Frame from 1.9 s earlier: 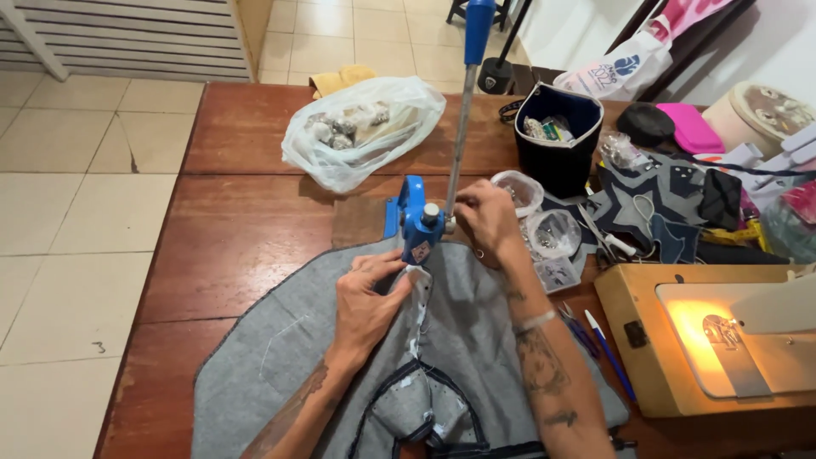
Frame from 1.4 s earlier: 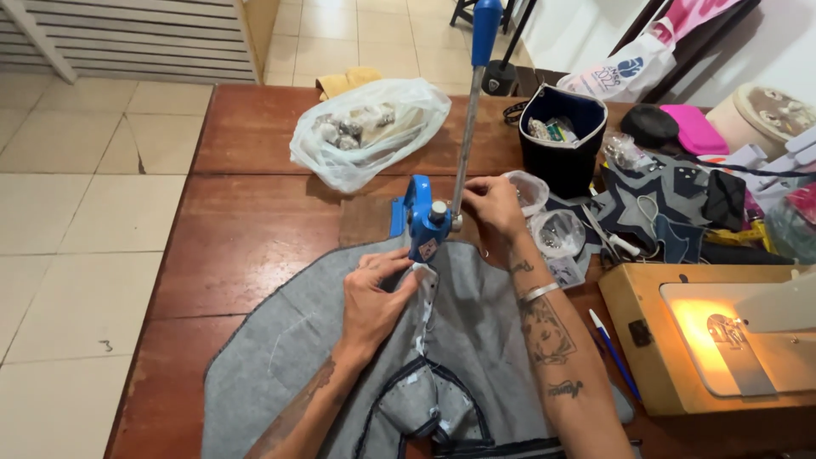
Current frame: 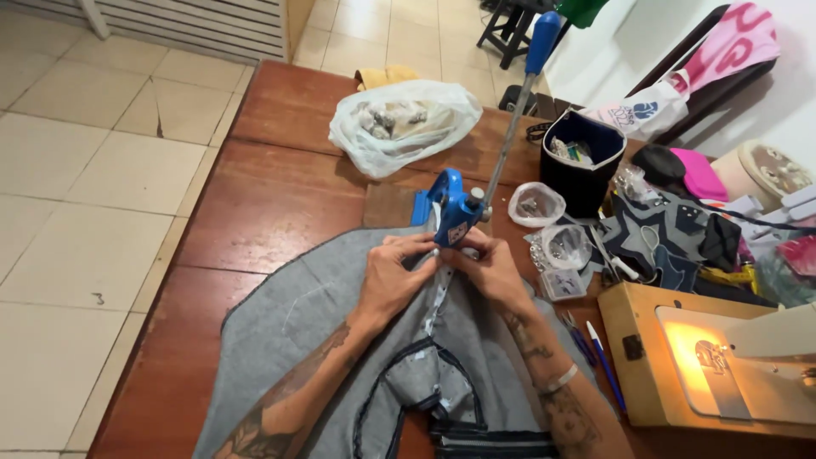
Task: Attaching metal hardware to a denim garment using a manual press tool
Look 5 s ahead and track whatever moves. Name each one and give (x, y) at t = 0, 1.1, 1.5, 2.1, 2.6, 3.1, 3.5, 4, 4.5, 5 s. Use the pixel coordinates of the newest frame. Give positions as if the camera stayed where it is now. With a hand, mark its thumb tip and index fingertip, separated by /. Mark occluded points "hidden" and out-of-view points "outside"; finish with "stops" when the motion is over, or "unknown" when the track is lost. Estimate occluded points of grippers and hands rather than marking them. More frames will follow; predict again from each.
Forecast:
grey denim garment: (402, 342) (404, 342) (412, 335) (419, 341) (393, 338) (406, 335) (410, 339) (410, 338) (420, 335) (415, 373)
press lever with blue grip: (519, 108) (519, 108) (519, 108) (544, 215) (498, 292) (479, 301) (559, 120) (520, 110) stops
left hand: (440, 257)/(438, 245) (437, 277)/(441, 242) (538, 14)/(551, 33) (592, 231)/(619, 220) (518, 394)/(544, 389) (494, 407)/(505, 408) (619, 30)/(629, 42) (444, 146)/(435, 138) (404, 219)/(400, 226) (405, 302)/(395, 288)
right hand: (432, 252)/(439, 252) (434, 258)/(439, 243) (439, 256)/(442, 253) (445, 258)/(444, 256) (442, 262)/(450, 250) (443, 266)/(448, 249) (469, 249)/(468, 225) (444, 252)/(451, 229) (464, 225)/(461, 214) (431, 321)/(433, 309)

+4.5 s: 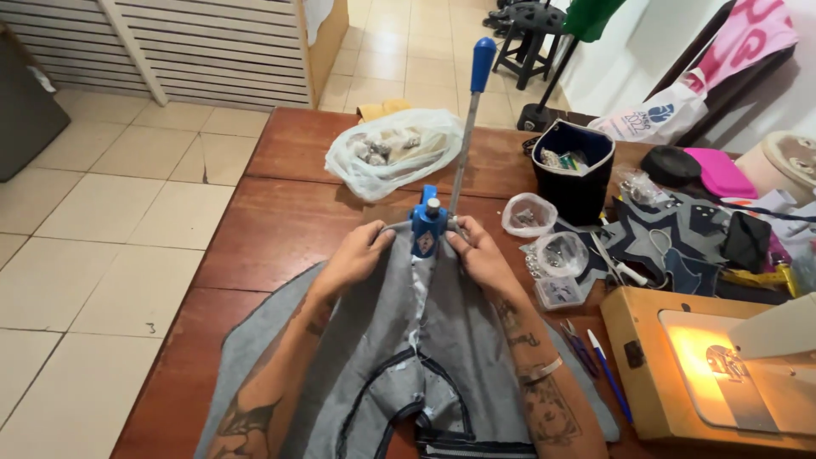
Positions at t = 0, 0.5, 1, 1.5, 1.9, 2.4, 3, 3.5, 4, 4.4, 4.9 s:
grey denim garment: (411, 342) (401, 376) (423, 371) (416, 371) (420, 371) (419, 371) (400, 375) (391, 366) (399, 359) (405, 354) (402, 349)
small metal eyelet: hidden hidden hidden hidden (552, 250) (497, 211) (412, 262) (411, 264) hidden hidden hidden
left hand: (393, 232)/(391, 240) (384, 306)/(381, 295) (381, 336)/(376, 328) (382, 336)/(378, 328) (380, 335)/(374, 328) (381, 333)/(375, 327) (383, 334)/(372, 326) (381, 304)/(383, 301) (383, 271)/(375, 287) (382, 263)/(368, 283) (382, 244)/(370, 266)
right hand: (447, 233)/(443, 224) (408, 323)/(413, 312) (574, 254)/(569, 247) (542, 258)/(546, 253) (555, 250)/(555, 245) (496, 220)/(501, 211) (412, 264)/(417, 249) (425, 284)/(423, 272) (427, 280)/(437, 290) (429, 265)/(434, 272) (429, 258)/(432, 266)

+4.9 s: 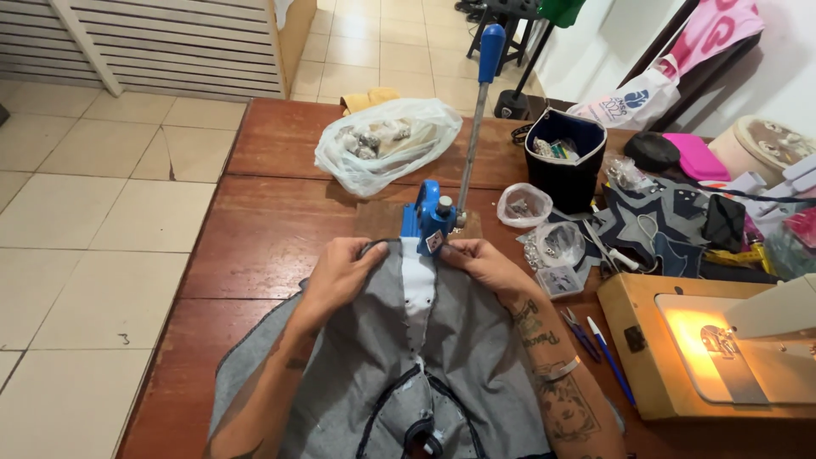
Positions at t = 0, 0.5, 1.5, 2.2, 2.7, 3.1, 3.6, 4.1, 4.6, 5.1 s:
left hand: (383, 244)/(372, 267) (383, 223)/(371, 242) (401, 253)/(382, 251) (422, 263)/(425, 258) (425, 260)/(423, 255) (427, 267)/(423, 256) (430, 263)/(423, 256) (429, 265)/(423, 253) (428, 266)/(421, 257) (429, 269)/(420, 259)
right hand: (433, 255)/(436, 263) (434, 244)/(438, 246) (428, 245)/(434, 247) (429, 251)/(434, 251) (429, 245)/(432, 247) (429, 244)/(432, 246) (428, 245)/(432, 247) (428, 244)/(433, 240) (448, 235)/(453, 223) (469, 228)/(477, 215)

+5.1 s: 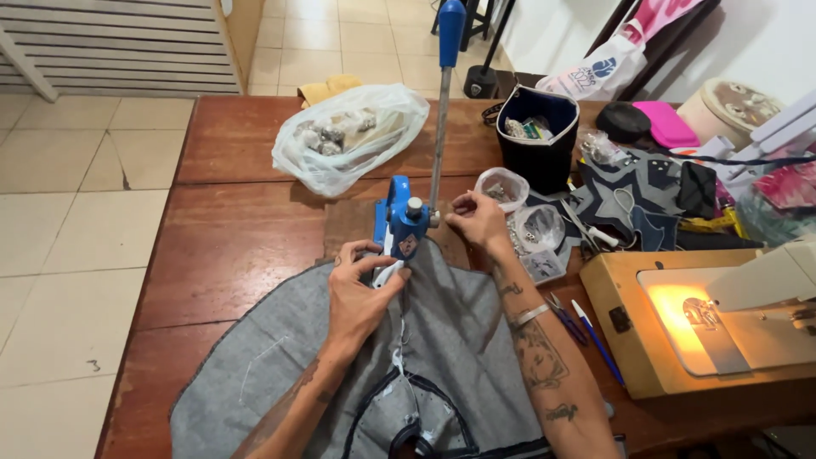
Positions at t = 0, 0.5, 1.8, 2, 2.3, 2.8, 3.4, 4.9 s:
grey denim garment: (389, 354) (386, 356) (380, 362) (378, 361) (379, 359) (381, 360) (379, 357) (374, 379)
press lever with blue grip: (444, 102) (444, 102) (444, 102) (444, 102) (444, 102) (444, 102) (444, 102) (450, 343)
left hand: (406, 273)/(396, 262) (405, 273)/(395, 263) (401, 269)/(397, 257) (402, 269)/(397, 255) (407, 268)/(398, 255) (410, 270)/(399, 254) (390, 149)/(388, 127) outside/(467, 446)
right hand: (445, 219)/(453, 205) (452, 201)/(455, 199) (404, 259)/(412, 260) (402, 263)/(405, 265) (403, 265)/(404, 259) (404, 266)/(415, 263) (399, 266)/(404, 256) (412, 268)/(416, 259)

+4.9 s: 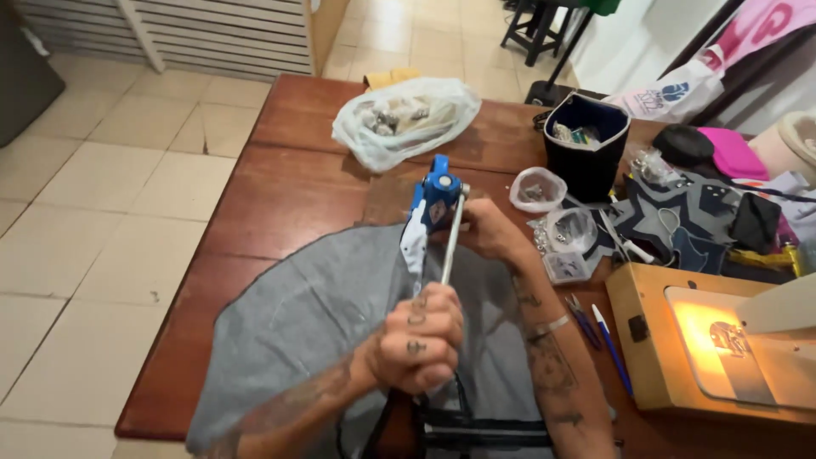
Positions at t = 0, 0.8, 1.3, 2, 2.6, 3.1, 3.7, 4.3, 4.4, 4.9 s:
grey denim garment: (383, 331) (395, 314) (407, 308) (398, 341) (404, 338) (398, 344) (398, 343) (401, 342) (402, 343) (398, 324)
press lever with blue grip: (446, 278) (484, 86) stops
small metal eyelet: hidden hidden hidden hidden hidden (566, 224) (465, 200) (424, 229) (424, 229) hidden
left hand: (445, 372)/(444, 366) outside/(523, 9) (409, 213)/(403, 200) (394, 301)/(386, 294) (397, 300)/(383, 295) (395, 297)/(383, 292) (393, 296)/(383, 291) (396, 295)/(385, 290) (396, 295)/(384, 290) (409, 267)/(406, 261)
right hand: (434, 239)/(439, 232) (437, 217)/(438, 211) (438, 200)/(436, 196) (465, 271)/(462, 264) (554, 233)/(550, 226) (569, 231)/(570, 219) (468, 209)/(470, 192) (423, 231)/(429, 217) (423, 232)/(428, 215) (428, 258)/(447, 251)

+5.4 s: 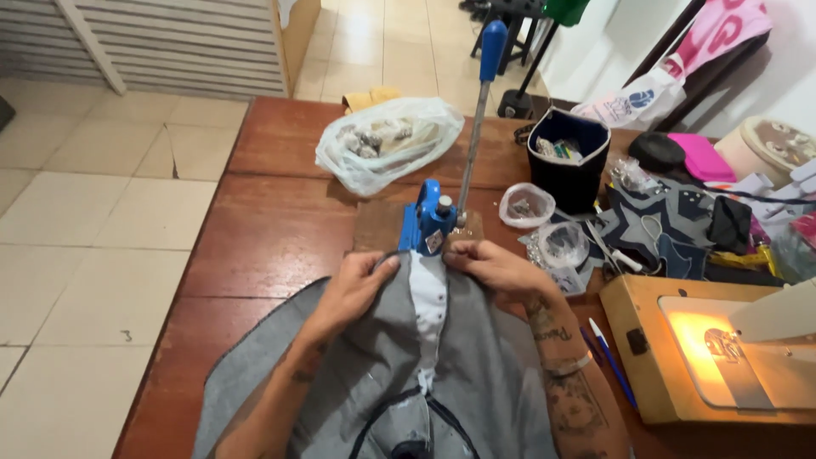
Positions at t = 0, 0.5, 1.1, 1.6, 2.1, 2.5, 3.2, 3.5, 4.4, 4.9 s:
grey denim garment: (411, 357) (417, 345) (417, 335) (411, 341) (415, 343) (411, 341) (415, 344) (415, 343) (410, 342) (405, 346)
left hand: (396, 258)/(384, 281) (414, 228)/(396, 245) (413, 225)/(397, 242) (414, 245)/(402, 222) (427, 267)/(427, 254) stops
right hand: (443, 256)/(450, 267) (449, 233)/(453, 247) (434, 253)/(436, 244) (431, 260)/(438, 253) (428, 260)/(439, 253) (425, 261)/(439, 255) (480, 225)/(481, 219) (475, 231)/(481, 224) (486, 223)/(486, 221) (436, 254)/(444, 249)

